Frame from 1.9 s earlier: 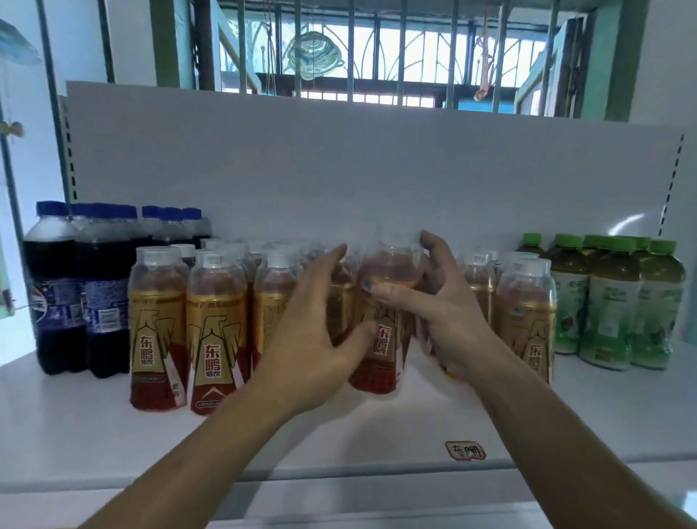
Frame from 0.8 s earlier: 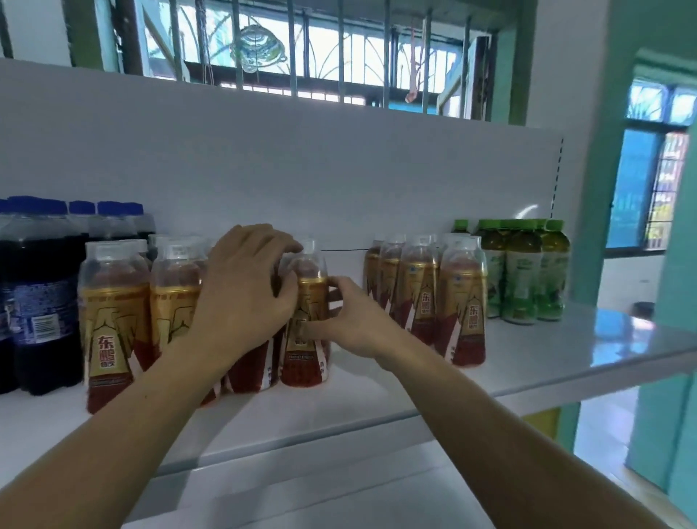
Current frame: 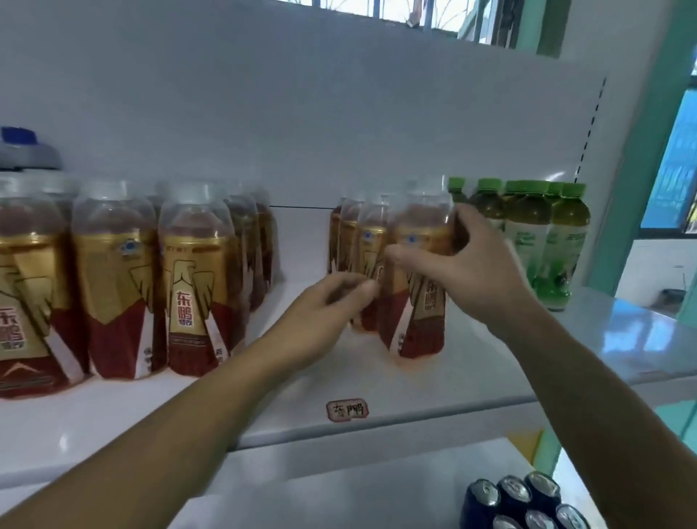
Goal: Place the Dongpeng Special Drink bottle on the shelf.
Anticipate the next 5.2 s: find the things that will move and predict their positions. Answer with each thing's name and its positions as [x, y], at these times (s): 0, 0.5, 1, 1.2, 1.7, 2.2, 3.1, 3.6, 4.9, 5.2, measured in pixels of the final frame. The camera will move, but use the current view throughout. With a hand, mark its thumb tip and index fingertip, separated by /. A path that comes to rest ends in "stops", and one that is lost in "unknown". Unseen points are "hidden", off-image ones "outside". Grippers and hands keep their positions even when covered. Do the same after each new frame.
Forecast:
gold and red Dongpeng drink bottle: [418, 275] [314, 226] [327, 238] [329, 235] [323, 237] [326, 247] [321, 236] [319, 245] [307, 206] [325, 244]
left hand: [377, 284]/[382, 286] [299, 231]/[318, 227] [296, 234]/[345, 254] [304, 228]/[331, 236] [289, 233]/[338, 251] [294, 236]/[337, 253] [294, 237]/[346, 255] [297, 237]/[361, 271] [331, 319]/[306, 201] [334, 380]/[304, 160]
right hand: [387, 250]/[416, 224] [299, 146]/[280, 173] [323, 166]/[299, 185] [315, 171]/[318, 166] [319, 168]/[317, 167] [321, 171]/[323, 170] [322, 171]/[310, 165] [305, 159]/[302, 167] [272, 289]/[335, 110] [371, 150]/[322, 179]

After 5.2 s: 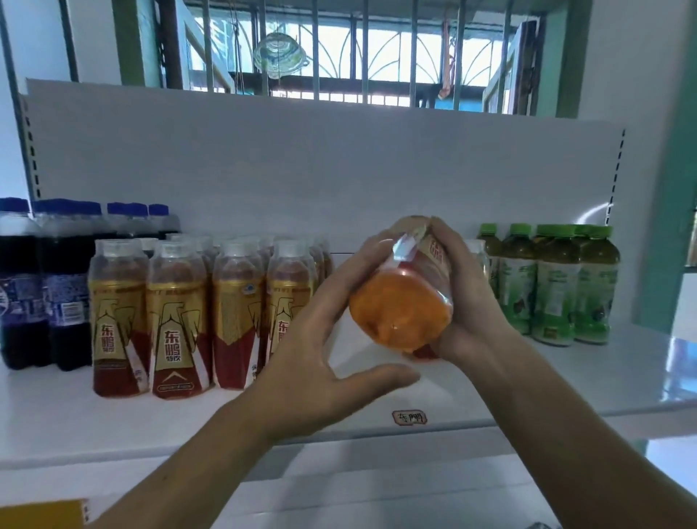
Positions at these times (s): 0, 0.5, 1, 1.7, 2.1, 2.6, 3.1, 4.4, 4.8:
gold and red Dongpeng drink bottle: [406, 286] [393, 288] [412, 278] outside outside outside outside outside outside
left hand: [415, 368]/[394, 239] [398, 323]/[382, 236] [398, 349]/[380, 258] outside outside outside outside outside outside
right hand: [424, 221]/[386, 239] [414, 221]/[368, 239] [445, 213]/[385, 225] outside outside outside outside outside outside

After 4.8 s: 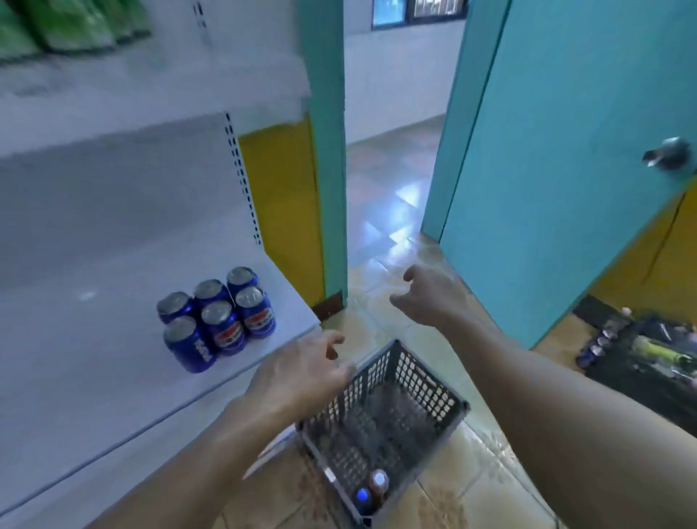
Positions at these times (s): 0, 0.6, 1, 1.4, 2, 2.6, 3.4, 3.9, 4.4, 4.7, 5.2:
left hand: [357, 353]/[348, 328] outside outside outside outside outside outside outside outside outside outside
right hand: [393, 293]/[404, 275] outside outside outside outside outside outside outside outside outside outside

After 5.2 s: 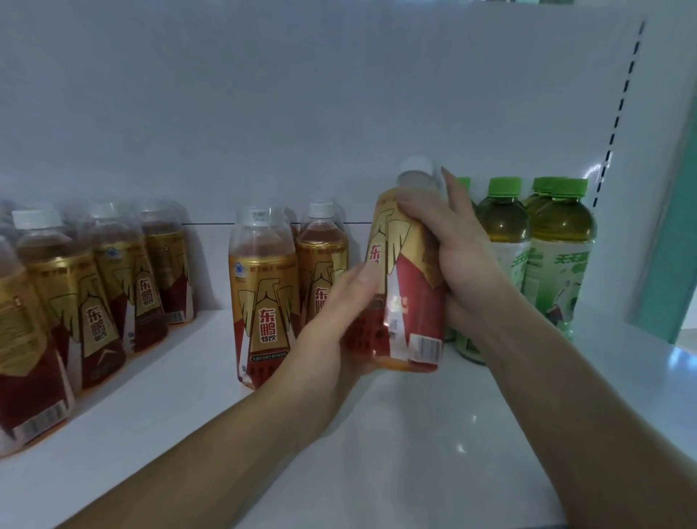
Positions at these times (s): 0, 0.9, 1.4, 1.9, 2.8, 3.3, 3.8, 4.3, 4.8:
gold and red Dongpeng drink bottle: [403, 270] [369, 254] [416, 272] [370, 315] hidden outside outside outside outside
left hand: [378, 297]/[396, 278] [403, 335]/[366, 233] [465, 431]/[383, 198] outside/[334, 196] unknown
right hand: [395, 196]/[413, 173] [350, 323]/[377, 159] [436, 144]/[374, 206] [432, 134]/[361, 198] outside outside outside outside outside

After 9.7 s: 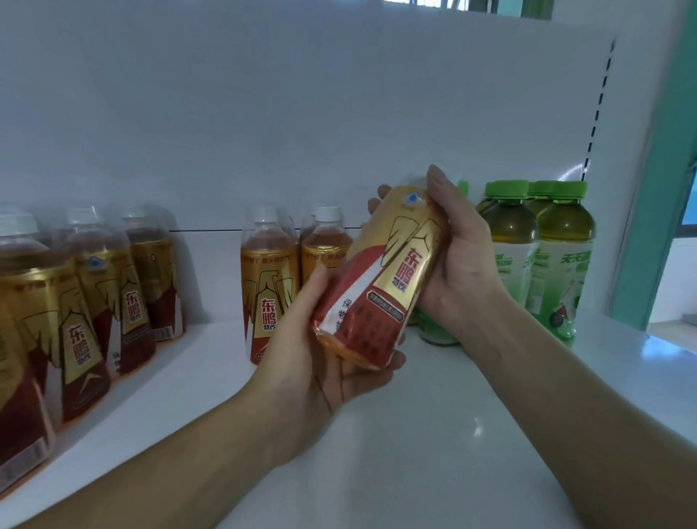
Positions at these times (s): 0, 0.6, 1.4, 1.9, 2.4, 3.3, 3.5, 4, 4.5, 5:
gold and red Dongpeng drink bottle: [382, 273] [389, 277] [376, 281] [379, 299] [384, 288] [386, 297] [384, 291] [401, 284] outside outside
left hand: [333, 272]/[391, 298] [340, 269]/[380, 279] [331, 280]/[399, 312] [343, 259]/[427, 309] [351, 260]/[432, 294] [393, 310]/[410, 310] [410, 321]/[403, 287] [388, 375]/[396, 270] outside outside
right hand: [421, 177]/[390, 196] [413, 172]/[386, 185] [388, 186]/[361, 217] [378, 198]/[347, 234] [390, 181]/[352, 224] [382, 190]/[345, 224] [382, 186]/[363, 218] [402, 183]/[384, 220] outside outside

